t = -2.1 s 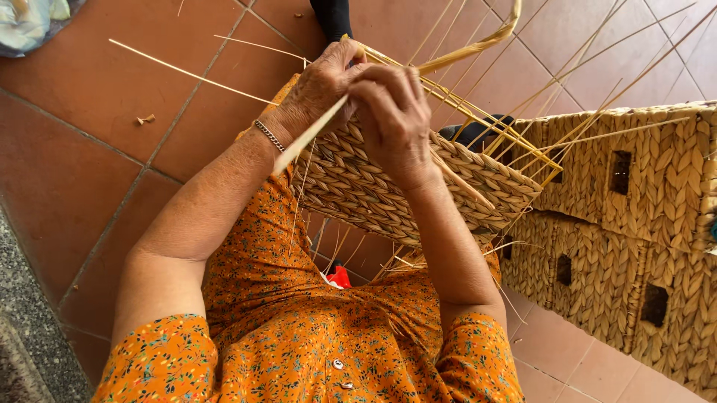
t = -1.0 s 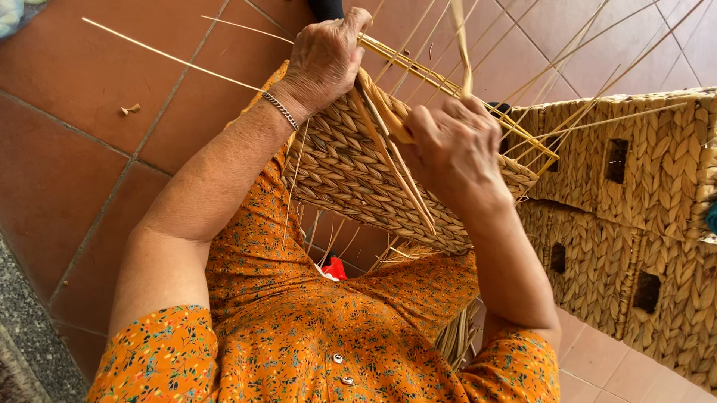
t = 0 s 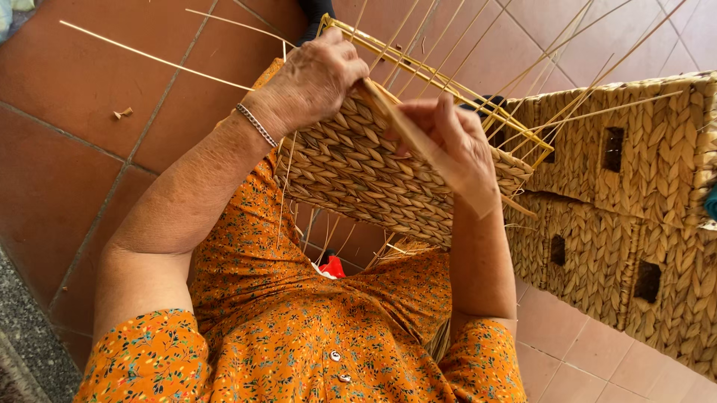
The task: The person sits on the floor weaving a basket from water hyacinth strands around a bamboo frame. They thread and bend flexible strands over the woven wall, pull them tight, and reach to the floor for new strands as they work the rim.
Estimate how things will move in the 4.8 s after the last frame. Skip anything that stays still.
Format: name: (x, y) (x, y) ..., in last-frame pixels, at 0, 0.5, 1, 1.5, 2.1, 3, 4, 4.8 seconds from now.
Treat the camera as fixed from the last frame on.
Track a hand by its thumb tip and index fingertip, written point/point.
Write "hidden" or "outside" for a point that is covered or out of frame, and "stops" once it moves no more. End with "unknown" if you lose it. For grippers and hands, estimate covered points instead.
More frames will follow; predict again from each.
long dried water hyacinth strand: (493, 193) (456, 179) hidden hidden hidden hidden hidden hidden
short pale water hyacinth strand: (420, 140) (392, 16) (440, 90) hidden hidden hidden hidden hidden
short tan water hyacinth strand: (385, 141) (383, 127) (380, 109) (377, 112) (392, 118) hidden hidden hidden
left hand: (362, 81)/(359, 76) (369, 56)/(358, 38) (375, 77)/(376, 64) (367, 63)/(367, 54) (377, 71)/(380, 72) (385, 55)/(376, 36) (378, 89)/(373, 83) (378, 102)/(390, 90)
right hand: (431, 108)/(401, 102) (372, 77)/(375, 74) (385, 77)/(404, 59) (383, 93)/(400, 99) (406, 134)/(411, 125) (432, 78)/(416, 76) (391, 90)/(417, 105) (398, 144)/(410, 114)

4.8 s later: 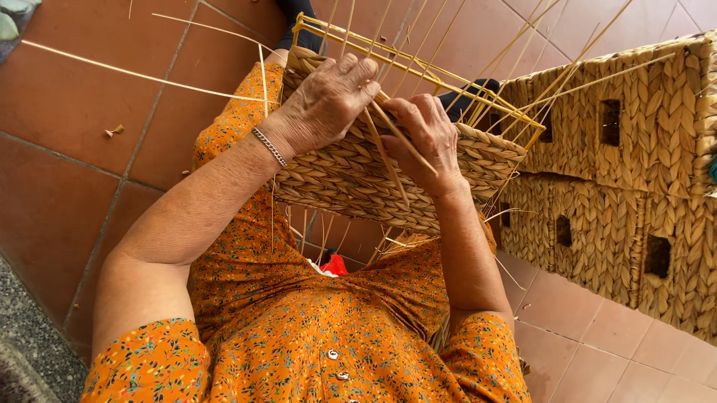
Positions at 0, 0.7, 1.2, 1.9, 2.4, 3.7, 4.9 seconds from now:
left hand: (358, 96)/(369, 83) (369, 75)/(364, 61) (382, 90)/(387, 78) (374, 76)/(371, 71) (388, 81)/(389, 80) (403, 98)/(396, 91) (400, 92)/(413, 83)
right hand: (383, 137)/(391, 106) (403, 48)/(419, 22) (393, 87)/(395, 77) (393, 99)/(407, 102) (404, 138)/(415, 116) (395, 112)/(400, 103) (433, 128)/(441, 117)

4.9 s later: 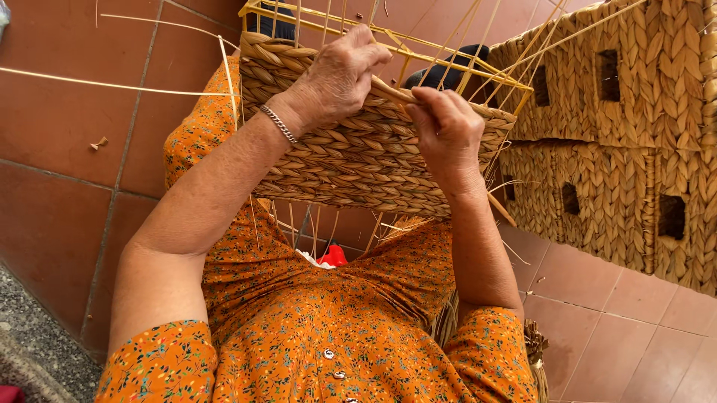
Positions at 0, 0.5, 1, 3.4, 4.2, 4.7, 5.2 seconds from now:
partly woven basket on yellow frame: (375, 125) (374, 122) (374, 123) (337, 122) (378, 124) (375, 123) (372, 123)
flat tan water hyacinth strand: hidden hidden hidden (544, 223) (476, 132) (485, 118) (478, 124)
left hand: (370, 69)/(383, 58) (376, 81)/(383, 67) (375, 81)/(383, 73) (249, 35)/(257, 8) (359, 85)/(355, 87) (366, 90)/(366, 90) (384, 74)/(394, 63)
right hand: (408, 105)/(415, 91) (399, 73)/(409, 47) (391, 79)/(394, 68) (548, 242)/(554, 241) (395, 81)/(415, 88) (378, 93)/(401, 96) (390, 140)/(410, 124)

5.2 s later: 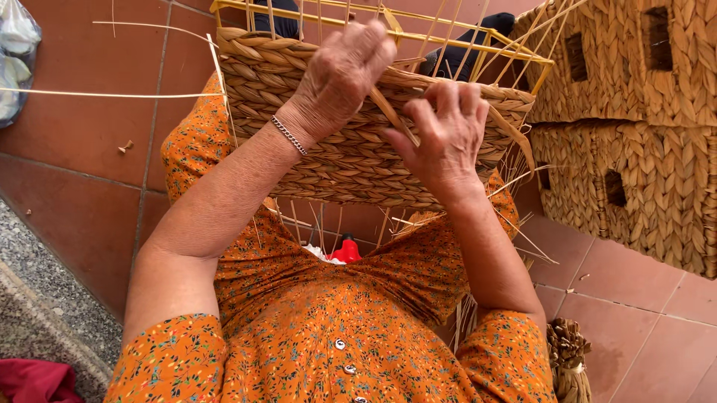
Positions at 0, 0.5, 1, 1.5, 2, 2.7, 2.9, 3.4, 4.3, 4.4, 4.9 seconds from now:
flat tan water hyacinth strand: (487, 110) (506, 131) (491, 143) (479, 153) (468, 162) (431, 133) (429, 128) (424, 131) (437, 137) (436, 136) (445, 142)
left hand: (381, 60)/(388, 47) (381, 52)/(390, 25) (378, 69)/(382, 35) (363, 82)/(369, 89) outside (367, 31)/(359, 26) (386, 32)/(378, 35) (285, 25)/outside outside (235, 11)/outside (406, 57)/(404, 58)
right hand: (391, 132)/(411, 113) (422, 55)/(424, 52) (393, 49)/(396, 55) (394, 45)/(388, 47) (409, 49)/(400, 33) (437, 69)/(448, 54) (433, 72)/(428, 53) (469, 68)/(451, 83) (540, 92)/(518, 101) (540, 108)/(521, 109) (412, 131)/(438, 95)

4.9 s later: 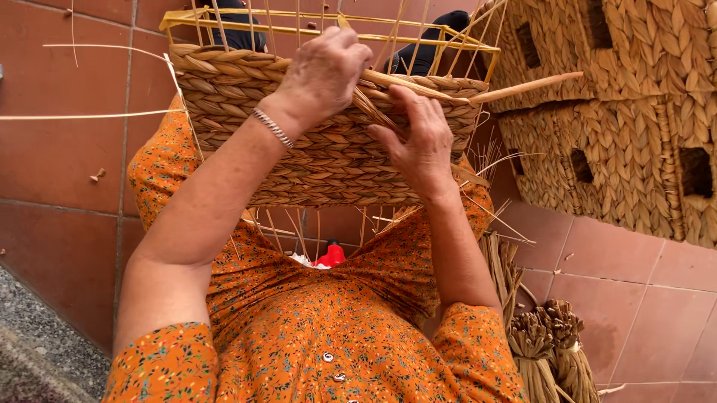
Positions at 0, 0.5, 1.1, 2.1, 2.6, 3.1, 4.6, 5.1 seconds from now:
flat tan water hyacinth strand: (409, 137) (476, 133) (505, 101) (478, 105) (493, 113) (493, 111) hidden hidden
left hand: (363, 59)/(361, 60) (351, 80)/(364, 70) (371, 72)/(367, 73) (362, 65)/(357, 63) (380, 47)/(374, 50) (381, 55)/(378, 54) (352, 53)/(342, 57) unknown
right hand: (376, 129)/(395, 92) (390, 95)/(396, 85) (404, 60)/(400, 48) (377, 72)/(402, 79) (392, 125)/(414, 101) (408, 46)/(425, 39) (502, 150)/(501, 154) (495, 253)/(495, 248)

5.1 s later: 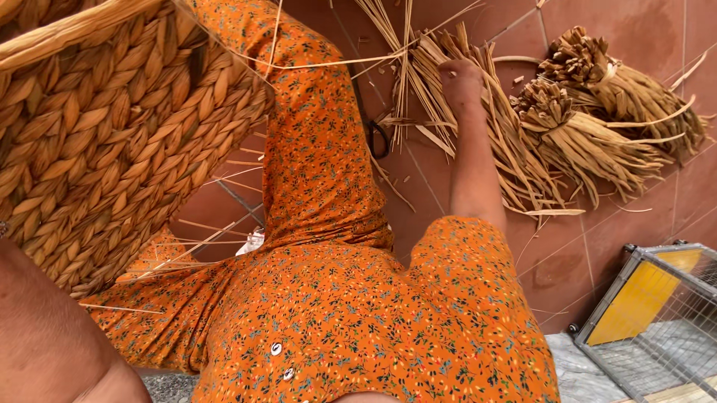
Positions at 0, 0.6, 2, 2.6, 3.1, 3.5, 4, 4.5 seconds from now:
partly woven basket on yellow frame: (90, 137) (103, 127) (31, 158) (25, 159) (32, 154) (26, 157) (31, 154) (23, 157)
long thick water hyacinth strand: (493, 123) (459, 87) outside outside outside outside outside outside
right hand: (437, 60)/(432, 52) (430, 52)/(431, 50) (5, 28)/outside (100, 2)/outside outside outside outside outside

